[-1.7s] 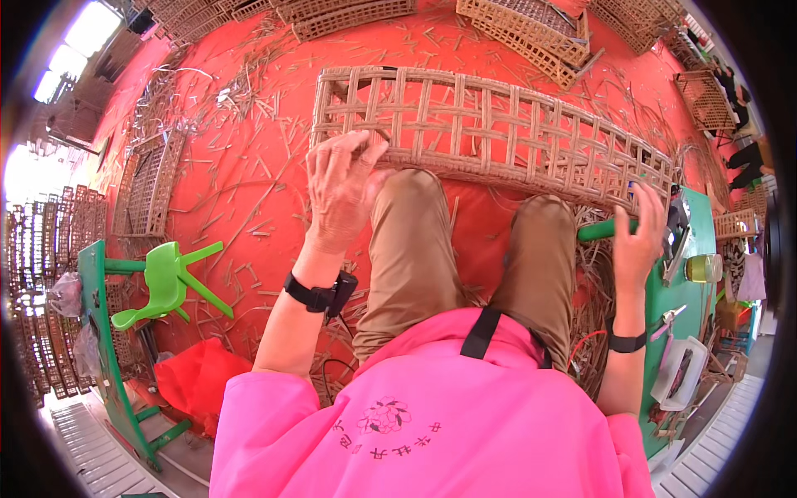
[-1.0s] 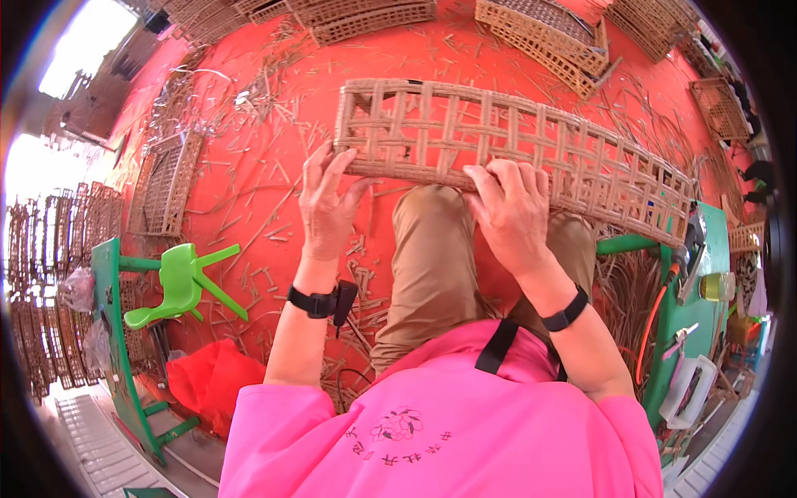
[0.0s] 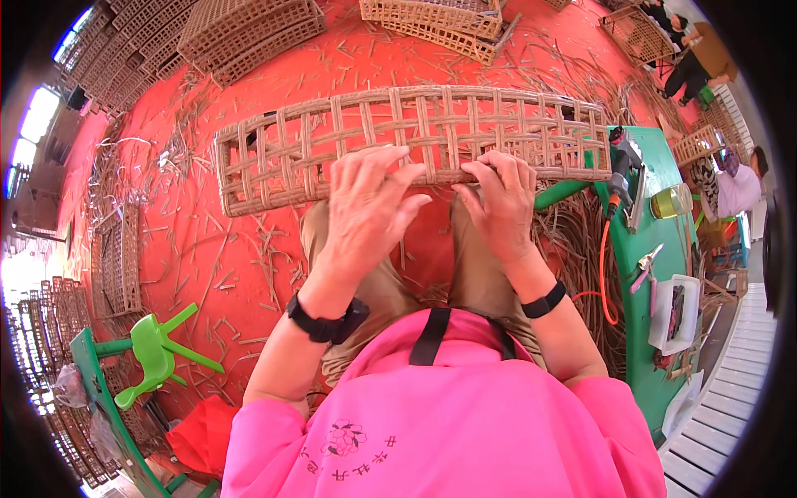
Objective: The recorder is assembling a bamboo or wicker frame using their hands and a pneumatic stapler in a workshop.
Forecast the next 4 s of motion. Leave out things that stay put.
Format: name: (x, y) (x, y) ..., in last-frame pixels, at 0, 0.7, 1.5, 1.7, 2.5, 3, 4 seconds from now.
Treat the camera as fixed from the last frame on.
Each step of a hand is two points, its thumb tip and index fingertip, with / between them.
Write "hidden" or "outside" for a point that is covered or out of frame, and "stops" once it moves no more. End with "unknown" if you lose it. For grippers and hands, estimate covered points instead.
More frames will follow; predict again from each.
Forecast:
woven wicker frame: (417, 134) (467, 130) (432, 94) (424, 89) (420, 86) (427, 82) (429, 80)
left hand: (417, 199)/(416, 168) (427, 186)/(438, 166) (414, 98)/(420, 77) (404, 71)/(419, 62) (399, 64)/(410, 55) (420, 97)/(417, 70) (420, 95)/(414, 68)
right hand: (463, 187)/(469, 164) (453, 201)/(466, 165) (518, 151)/(545, 125) (528, 123)/(563, 109) (343, 228)/(326, 212) (470, 213)/(479, 183) (454, 230)/(476, 190)

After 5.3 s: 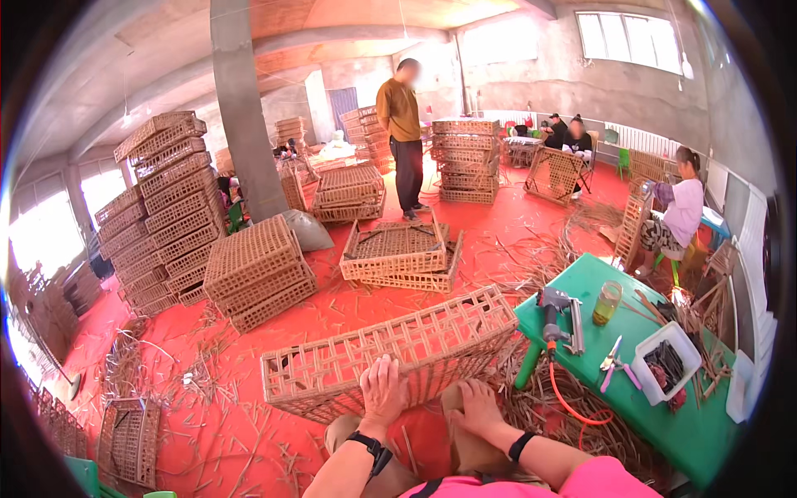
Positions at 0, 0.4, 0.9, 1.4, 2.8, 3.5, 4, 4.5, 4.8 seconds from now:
woven wicker frame: (396, 352) (394, 352) (395, 337) (397, 328) (391, 321) (390, 327) (393, 337) (393, 346) (391, 355)
left hand: (405, 382)/(395, 362) (397, 386)/(392, 366) (384, 365)/(379, 341) (377, 337)/(367, 318) (379, 331)/(365, 311) (388, 341)/(373, 321) (394, 357)/(379, 337) (399, 367)/(386, 347) (400, 371)/(391, 349)
right hand: (452, 413)/(463, 382) (450, 415)/(464, 382) (453, 416)/(465, 386) (476, 415)/(492, 386) (469, 415)/(485, 382) (468, 415)/(485, 381) (460, 413)/(476, 381) (447, 422)/(461, 387) (448, 411)/(458, 379)

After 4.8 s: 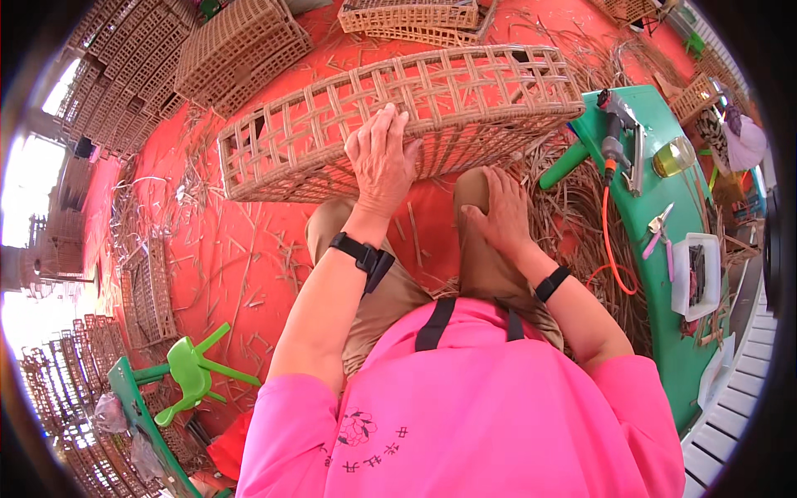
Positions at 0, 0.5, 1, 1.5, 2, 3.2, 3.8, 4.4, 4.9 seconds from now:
woven wicker frame: (405, 122) (426, 128) (422, 130) (418, 133) (414, 138) (404, 124) (436, 113) (405, 121) (393, 129)
gray pneumatic stapler: (619, 131) (619, 131) (619, 131) (619, 131) (619, 131) (619, 131) (626, 137) (619, 125) (662, 136)
left hand: (416, 145)/(405, 113) (418, 175)/(409, 151) (413, 188)/(412, 163) (398, 193)/(409, 171) (397, 198)/(406, 177) (416, 162)/(420, 140) (423, 155)/(416, 135) (432, 161)/(424, 142) (431, 151)/(426, 136)
right hand: (473, 208)/(491, 168) (466, 210)/(469, 185) (443, 178)/(439, 163) (437, 181)/(435, 166) (439, 187)/(434, 174) (515, 141)/(513, 115) (598, 137)/(622, 125) (612, 141)/(625, 124) (657, 164)/(667, 136)

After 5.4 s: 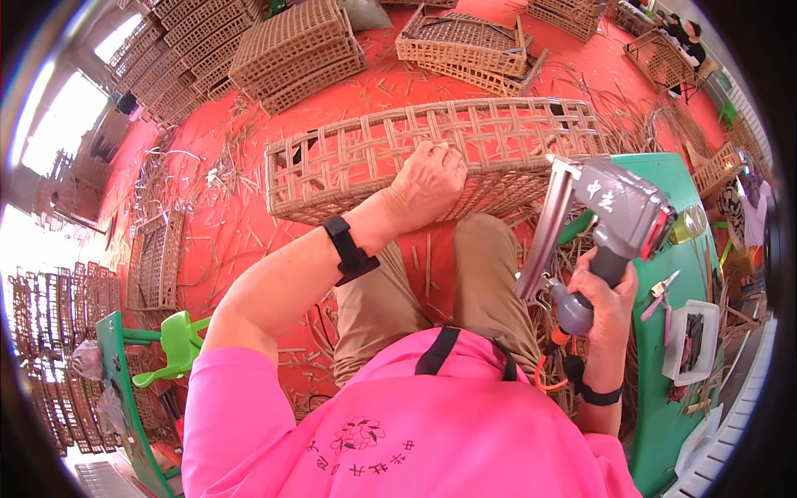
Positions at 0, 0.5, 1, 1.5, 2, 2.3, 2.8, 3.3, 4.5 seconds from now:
woven wicker frame: (436, 152) (435, 153) (437, 151) (419, 157) (437, 156) (437, 153) (431, 157) (424, 157) (419, 164)
gray pneumatic stapler: (604, 230) (560, 243) (544, 238) (551, 234) (547, 246) (548, 238) (529, 231) (527, 222) (516, 203)
left hand: (447, 181)/(451, 167) (449, 178)/(451, 165) (445, 176)/(452, 164) (464, 188)/(457, 173) (457, 186)/(451, 173) (455, 174)/(456, 164) (452, 178)/(457, 170) (451, 185)/(459, 173) (458, 192)/(466, 174)
right hand: (579, 273)/(591, 256) (533, 290)/(545, 271) (523, 285)/(534, 270) (530, 283)/(539, 270) (526, 290)/(536, 285) (526, 286)/(535, 276) (513, 283)/(522, 271) (511, 274)/(521, 257) (514, 254)/(519, 234)

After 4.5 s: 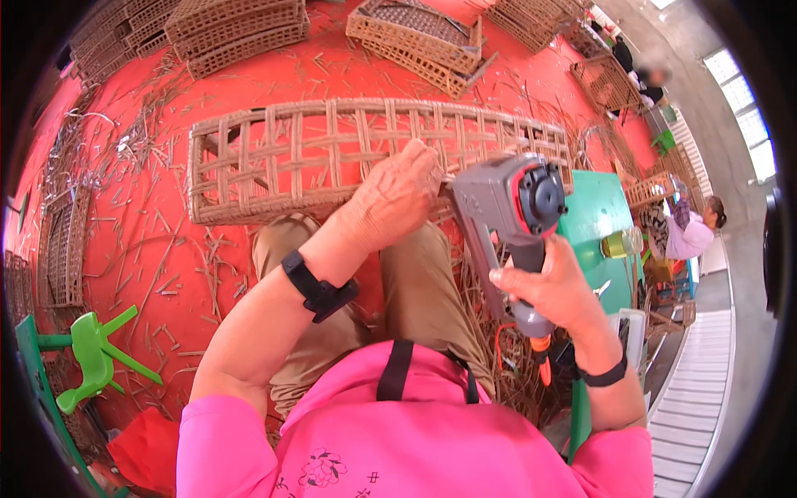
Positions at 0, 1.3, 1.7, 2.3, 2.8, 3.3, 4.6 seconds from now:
woven wicker frame: (380, 156) (419, 154) (425, 158) (412, 155) (389, 162) stops
gray pneumatic stapler: (511, 224) (585, 228) (579, 228) (586, 220) (583, 217) stops
left hand: (421, 193)/(433, 174) (429, 187)/(434, 172) (405, 201)/(434, 182) (230, 154)/(200, 122) (223, 156)/(185, 137) (222, 154)/(187, 136) (210, 157)/(186, 139)
right hand: (492, 273)/(495, 251) (566, 233)/(592, 223) (551, 226)/(571, 221) (568, 222)/(575, 222) (566, 227)/(578, 223) stops

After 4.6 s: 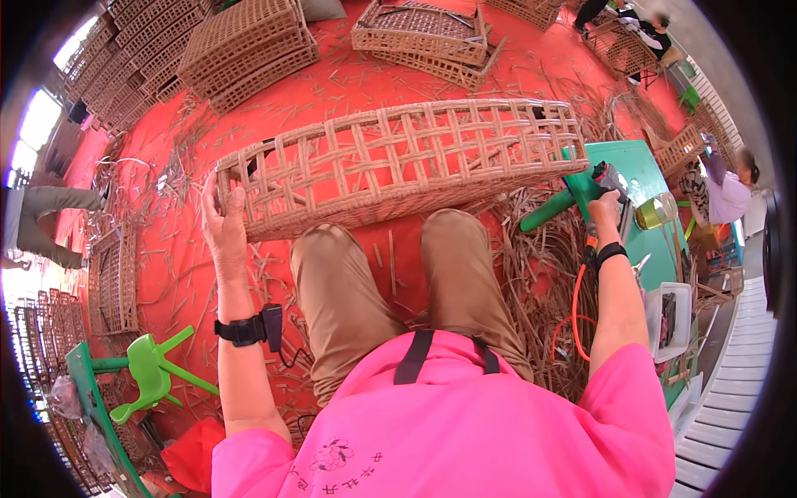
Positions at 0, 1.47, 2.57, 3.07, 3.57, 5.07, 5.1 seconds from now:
woven wicker frame: (401, 162) (379, 161) (401, 143) (399, 135) (390, 132) (381, 112) (383, 110)
gray pneumatic stapler: (609, 189) (592, 189) (613, 198) (616, 195) (613, 206) stops
left hand: (238, 186)/(216, 174) (246, 193)/(221, 176) (229, 157)/(220, 146) (232, 137)/(225, 127) (235, 122)/(228, 115) (246, 82)/(239, 80) (247, 82)/(241, 80)
right hand: (598, 202)/(614, 194) (577, 199)/(597, 195) (587, 206)/(608, 196) (595, 206)/(612, 199) (635, 70)/(660, 55) (508, 89)/(535, 72) (505, 88)/(532, 69)

